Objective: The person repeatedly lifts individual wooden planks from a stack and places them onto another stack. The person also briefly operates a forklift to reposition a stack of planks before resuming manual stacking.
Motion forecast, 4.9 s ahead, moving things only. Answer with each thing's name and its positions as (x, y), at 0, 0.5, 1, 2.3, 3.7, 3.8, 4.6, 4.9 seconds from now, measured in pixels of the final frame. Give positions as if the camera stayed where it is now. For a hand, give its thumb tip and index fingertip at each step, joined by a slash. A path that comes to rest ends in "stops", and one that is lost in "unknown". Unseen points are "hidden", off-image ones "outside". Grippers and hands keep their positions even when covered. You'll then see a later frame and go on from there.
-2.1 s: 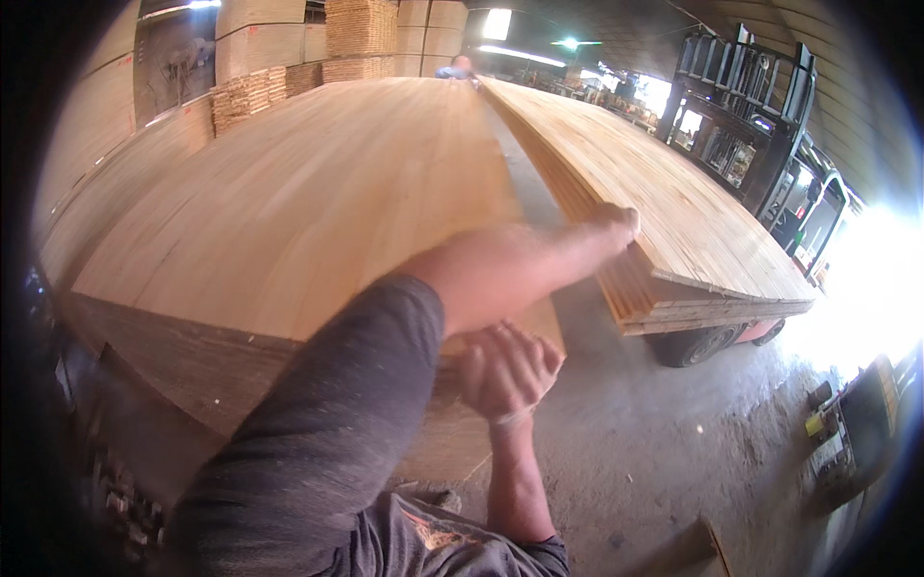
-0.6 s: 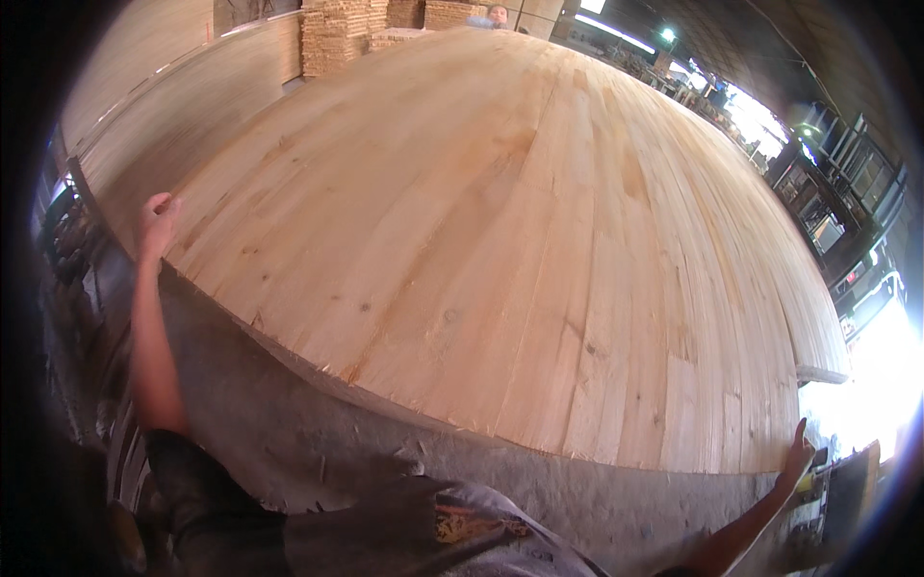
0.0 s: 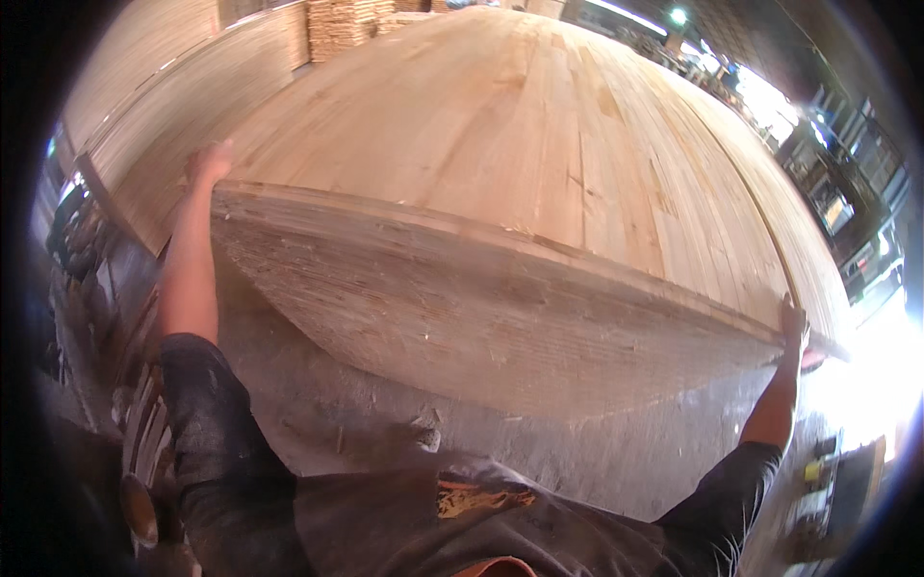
large wooden panel: (513, 130) (511, 129) (571, 153) (722, 217) hidden hidden hidden hidden
left hand: (227, 142)/(215, 149) (199, 159)/(197, 160) (199, 154)/(196, 155) (365, 227)/(357, 220) (812, 422)/(810, 419) (813, 420)/(810, 417) (840, 338)/(839, 336) (843, 297)/(842, 293)
right hand: (787, 300)/(792, 310) (780, 309)/(780, 289) (781, 296)/(789, 317) (722, 401)/(731, 395) (762, 490)/(757, 495) (766, 485)/(762, 490) (839, 352)/(838, 352) (844, 300)/(843, 299)

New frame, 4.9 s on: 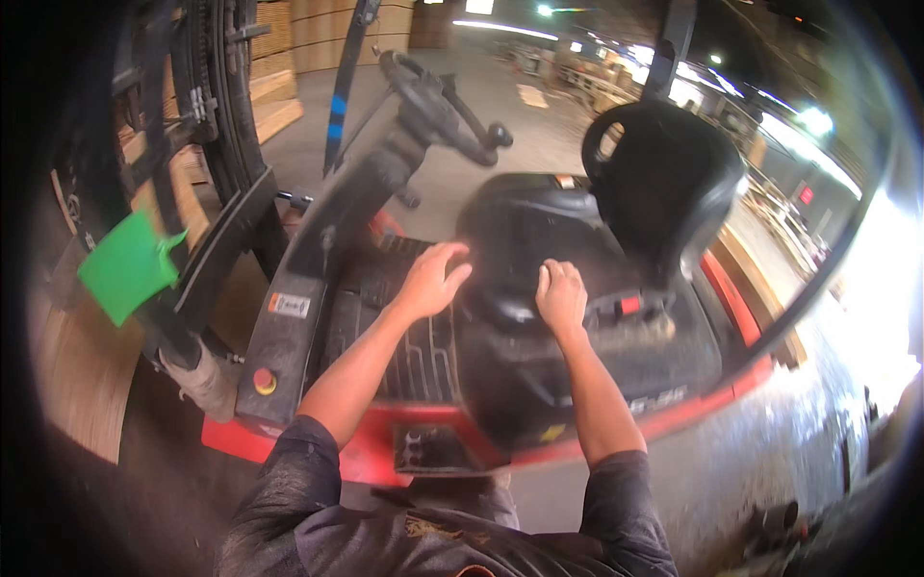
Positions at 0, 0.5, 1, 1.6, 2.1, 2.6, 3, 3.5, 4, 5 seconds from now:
left hand: (468, 267)/(464, 249) (465, 106)/(445, 85) (472, 110)/(460, 92) (479, 113)/(466, 96) (466, 133)/(453, 121) outside unknown
right hand: (546, 270)/(548, 268) (527, 215)/(534, 218) (529, 211)/(536, 213) (529, 212)/(537, 213) (528, 212)/(534, 215) (553, 250)/(545, 245) (270, 472)/(267, 463) (158, 470)/(163, 462) unknown

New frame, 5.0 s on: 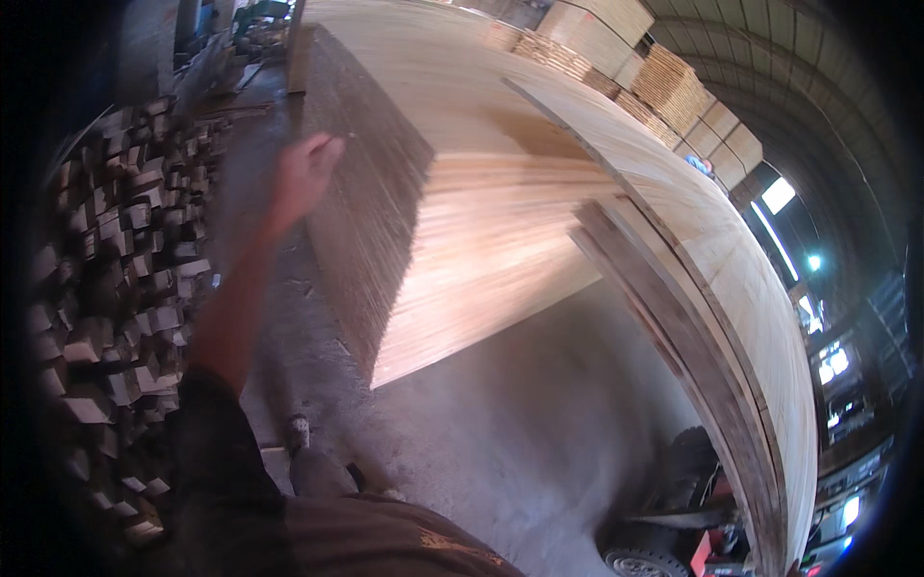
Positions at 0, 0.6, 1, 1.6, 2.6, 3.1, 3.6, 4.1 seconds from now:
large wooden panel: (707, 231) (560, 93) (433, 40) (403, 28) (410, 45) (415, 42) (413, 47) (410, 48)
left hand: (340, 146)/(336, 146) (467, 68)/(473, 78) (374, 26)/(371, 29) (348, 18)/(343, 17) (347, 26)/(343, 23) (343, 29)/(341, 30) (345, 29)/(344, 29) (338, 31)/(335, 29)
right hand: (806, 539)/(800, 556) (744, 331)/(770, 369) (503, 133)/(500, 156) (502, 145)/(515, 170) (523, 211)/(526, 226) (536, 193)/(550, 237) (515, 182)/(531, 217) (528, 217)/(551, 232)

